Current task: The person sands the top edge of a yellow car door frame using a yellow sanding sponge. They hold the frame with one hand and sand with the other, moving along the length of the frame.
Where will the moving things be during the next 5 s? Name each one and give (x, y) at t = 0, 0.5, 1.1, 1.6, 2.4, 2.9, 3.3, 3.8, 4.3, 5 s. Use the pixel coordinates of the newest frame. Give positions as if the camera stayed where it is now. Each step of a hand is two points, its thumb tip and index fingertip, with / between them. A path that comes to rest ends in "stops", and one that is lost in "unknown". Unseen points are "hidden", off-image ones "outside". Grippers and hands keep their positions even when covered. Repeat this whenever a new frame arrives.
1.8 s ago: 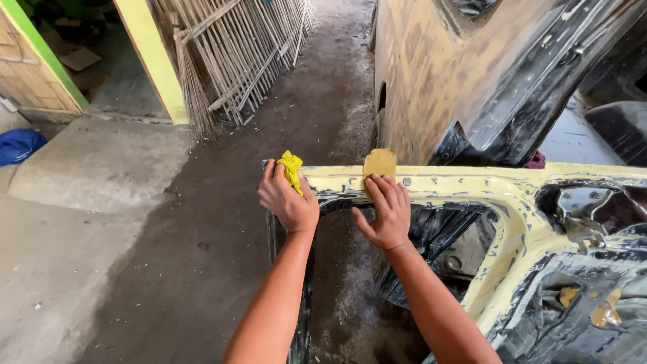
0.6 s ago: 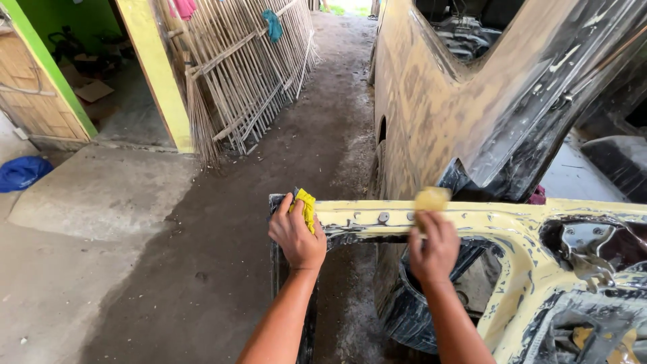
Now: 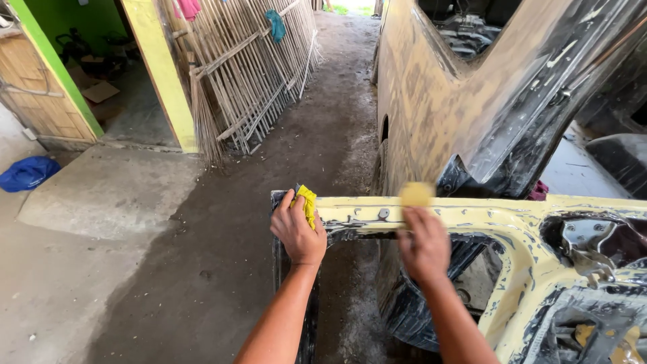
tan-yellow sandpaper piece: (417, 196) (383, 198) (387, 195) (456, 199) (497, 204) (499, 201) (501, 203) (491, 203) (511, 203) (542, 212)
bright yellow rag: (307, 203) (307, 202) (307, 203) (309, 204) (446, 205) (476, 202) (371, 204) (364, 206) (429, 212) (423, 199)
left hand: (315, 209)/(301, 194) (316, 210)/(302, 197) (315, 210)/(301, 196) (319, 207)/(303, 193) (443, 215)/(444, 201) (470, 218)/(468, 207) (369, 214)/(361, 204) (366, 208)/(355, 202) (434, 222)/(425, 206) (418, 209)/(411, 195)
right hand: (401, 228)/(407, 211) (359, 226)/(372, 209) (367, 230)/(376, 209) (423, 226)/(442, 207) (473, 233)/(481, 212) (474, 236)/(484, 210) (470, 234)/(484, 209) (468, 228)/(480, 210) (491, 234)/(501, 215) (500, 231)/(522, 217)

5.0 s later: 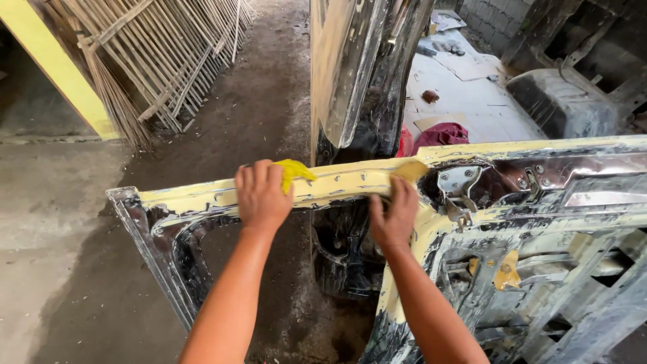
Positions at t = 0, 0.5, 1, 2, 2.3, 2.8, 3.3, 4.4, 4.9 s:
tan-yellow sandpaper piece: (409, 171) (401, 174) (360, 168) (392, 173) (329, 172) (339, 172) (413, 182) (421, 186) (417, 187)
bright yellow rag: (293, 172) (284, 177) (283, 175) (280, 177) (281, 177) (279, 179) (280, 178) (298, 175) (407, 171)
left hand: (290, 184)/(278, 170) (283, 186)/(272, 174) (282, 185)/(271, 173) (281, 187)/(270, 174) (281, 190)/(271, 174) (280, 190)/(270, 176) (280, 188)/(269, 175) (300, 187)/(292, 174) (393, 189)/(394, 180)
right hand: (374, 195)/(393, 178) (373, 201)/(386, 179) (341, 211)/(352, 181) (354, 211)/(377, 181) (314, 223)/(319, 189) (309, 214)/(325, 183) (373, 205)/(396, 185) (391, 220)/(413, 192) (389, 220)/(409, 194)

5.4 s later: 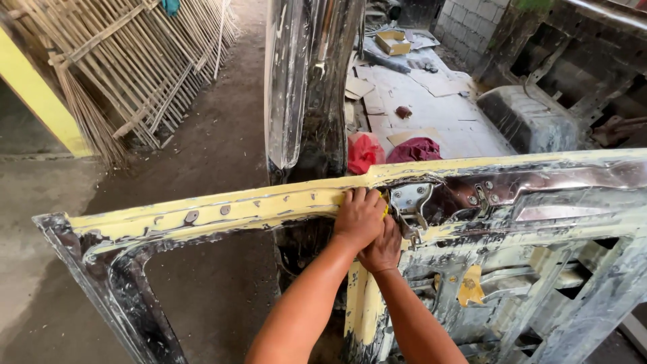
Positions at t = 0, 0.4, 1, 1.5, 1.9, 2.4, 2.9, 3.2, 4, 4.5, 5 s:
tan-yellow sandpaper piece: (380, 201) (380, 201) (382, 203) (339, 187) (282, 192) (346, 182) (356, 174) (363, 180) (278, 175) (285, 182) (312, 190)
bright yellow rag: (384, 208) (247, 198) (248, 199) (247, 198) (246, 197) (248, 197) (248, 198) (247, 198) (248, 197) (248, 198) (255, 196)
left hand: (377, 209)/(375, 206) (255, 206)/(243, 194) (256, 203)/(239, 193) (254, 203)/(238, 193) (251, 202)/(236, 192) (253, 203)/(237, 192) (254, 203)/(239, 192) (253, 202)/(238, 191) (252, 203)/(239, 189) (251, 203)/(238, 192) (263, 202)/(249, 188)
right hand: (355, 236)/(377, 212) (353, 232)/(374, 207) (351, 232)/(370, 207) (313, 227)/(330, 198) (258, 235)/(266, 200) (298, 225)/(325, 188) (307, 213)/(337, 180) (334, 209)/(356, 181) (267, 232)/(267, 196) (299, 195)/(298, 168) (313, 196)/(311, 184)

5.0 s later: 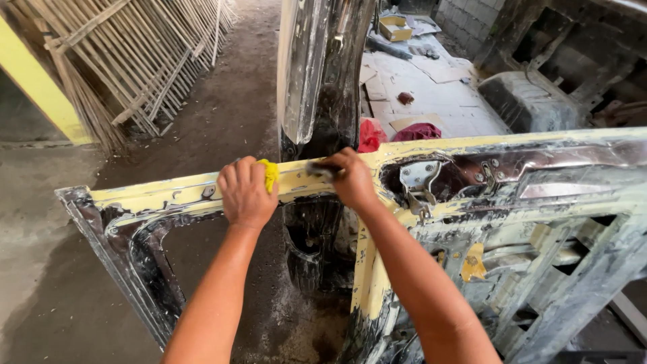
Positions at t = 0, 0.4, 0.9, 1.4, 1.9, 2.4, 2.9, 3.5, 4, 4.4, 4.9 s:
tan-yellow sandpaper piece: (323, 168) (383, 152) (371, 144) (369, 144) (373, 140) (378, 145) (375, 146) (370, 146) (358, 150) (355, 150) (379, 145)
bright yellow rag: (269, 174) (346, 166) stops
left hand: (276, 180)/(263, 166) (352, 174)/(340, 161) (354, 164)/(343, 156) stops
right hand: (324, 174)/(323, 162) (384, 154)/(391, 145) (373, 151)/(381, 133) (370, 149)/(375, 133) (373, 149)/(386, 135) (380, 149)/(386, 134) (377, 152)/(383, 134) (370, 153)/(380, 140) (356, 164)/(362, 149) (354, 161)/(364, 149) (381, 149)/(386, 133)

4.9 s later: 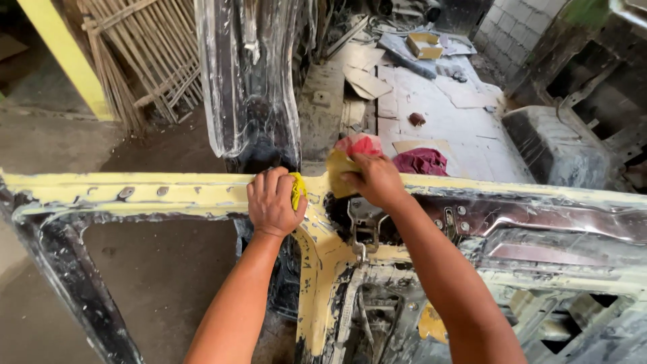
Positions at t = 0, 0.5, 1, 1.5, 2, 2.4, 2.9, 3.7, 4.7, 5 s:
tan-yellow sandpaper piece: (342, 172) (371, 176) (391, 179) (384, 179) (388, 180) (421, 184) (420, 178) (397, 152) (366, 177) (392, 181)
bright yellow rag: (298, 189) (300, 191) (300, 191) (299, 191) (298, 191) (383, 184) (351, 183) (395, 188) (423, 186) (423, 187)
left hand: (303, 195)/(293, 181) (306, 194)/(294, 179) (305, 194)/(293, 180) (305, 195)/(293, 182) (302, 195)/(291, 179) (376, 187)/(378, 179) (335, 182)/(343, 168) (398, 160)/(397, 155) (359, 182)/(350, 172) (379, 178)/(379, 168)
right hand: (343, 177)/(353, 160) (371, 180)/(382, 165) (390, 181)/(398, 172) (382, 183)/(389, 170) (389, 182)/(397, 172) (425, 182)/(430, 173) (418, 184)/(430, 177) (386, 186)/(407, 153) (426, 188)/(435, 163) (428, 189)/(436, 164)

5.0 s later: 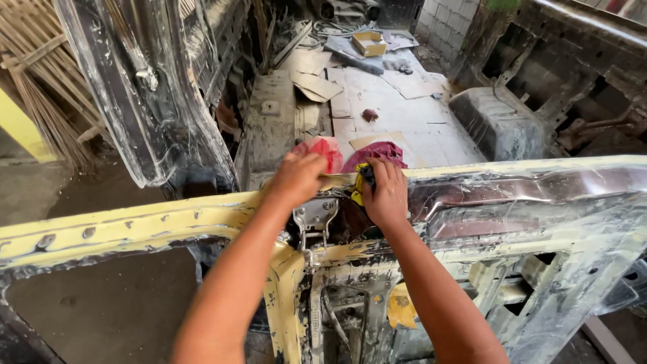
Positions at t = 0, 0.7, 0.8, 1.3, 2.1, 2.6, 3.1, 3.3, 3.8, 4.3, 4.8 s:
tan-yellow sandpaper piece: (335, 181) (309, 179) (340, 172) (346, 173) (316, 180) (312, 174) (313, 176) (332, 174) (313, 176) (300, 176) (313, 177)
bright yellow rag: (362, 182) (360, 182) (359, 182) (362, 184) (365, 178) (369, 175) (374, 177) stops
left hand: (322, 180)/(320, 170) (305, 183)/(299, 172) (333, 180)/(328, 166) (338, 182)/(332, 171) (312, 187)/(307, 170) (306, 185)/(296, 174) (306, 182)/(296, 169) (328, 182)/(320, 170) (303, 184)/(295, 177) (287, 179)/(281, 173) (306, 185)/(296, 175)
right hand: (367, 184)/(369, 159) (363, 185)/(367, 159) (365, 184)/(368, 158) (367, 187)/(370, 161) (369, 182)/(371, 158) (372, 180)/(375, 155) (378, 176)/(380, 151) (378, 180)/(380, 154) stops

